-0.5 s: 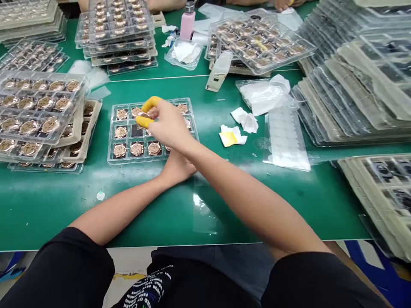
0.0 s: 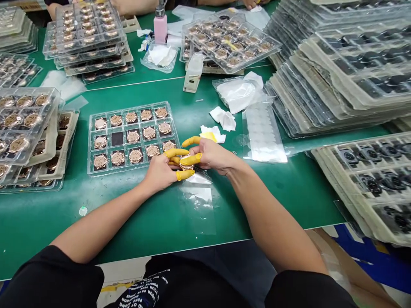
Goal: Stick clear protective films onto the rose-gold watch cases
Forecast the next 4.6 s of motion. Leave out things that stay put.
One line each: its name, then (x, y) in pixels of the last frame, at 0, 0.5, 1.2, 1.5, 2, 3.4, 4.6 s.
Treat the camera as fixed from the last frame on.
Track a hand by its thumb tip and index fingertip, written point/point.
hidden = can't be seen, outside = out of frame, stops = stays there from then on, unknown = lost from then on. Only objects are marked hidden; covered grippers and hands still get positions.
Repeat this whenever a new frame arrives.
small white wiping cloth: (213, 133) (212, 137) (205, 141) hidden hidden (214, 141) (214, 141)
right hand: (179, 164)/(182, 148) (216, 142)/(211, 131) (208, 141)/(207, 136) (190, 158)/(187, 158) (188, 159)/(186, 160) (196, 159)/(194, 161) (191, 158)/(193, 162)

